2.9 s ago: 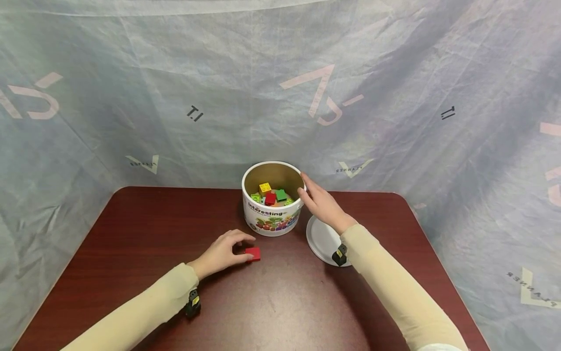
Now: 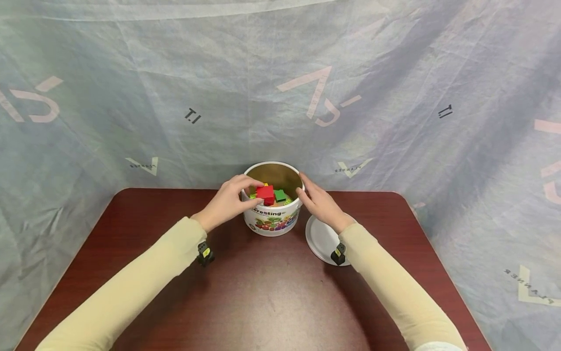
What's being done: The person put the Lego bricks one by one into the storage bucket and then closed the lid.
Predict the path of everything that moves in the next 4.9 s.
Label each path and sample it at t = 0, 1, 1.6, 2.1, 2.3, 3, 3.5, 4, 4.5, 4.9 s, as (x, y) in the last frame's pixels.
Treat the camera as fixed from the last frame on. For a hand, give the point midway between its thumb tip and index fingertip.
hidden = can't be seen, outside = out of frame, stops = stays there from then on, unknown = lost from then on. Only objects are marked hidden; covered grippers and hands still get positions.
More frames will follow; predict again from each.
left hand: (264, 194) (272, 181) (271, 186) (283, 198) (290, 206) (306, 242) stops
right hand: (299, 181) (299, 181) (299, 181) (305, 185) (316, 190) (350, 213) (362, 225) (361, 229) stops

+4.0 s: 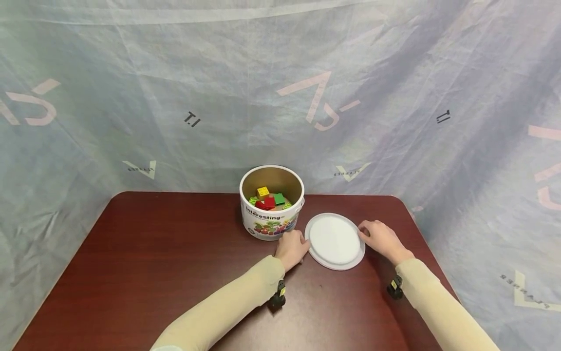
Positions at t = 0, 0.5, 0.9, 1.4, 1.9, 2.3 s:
round white bucket lid: (335, 241) (334, 243) (337, 242) (335, 236) (337, 230) (332, 217)
left hand: (307, 245) (307, 248) (308, 247) (303, 242) (303, 236) (297, 220)
right hand: (360, 232) (361, 233) (364, 232) (366, 224) (369, 219) (366, 206)

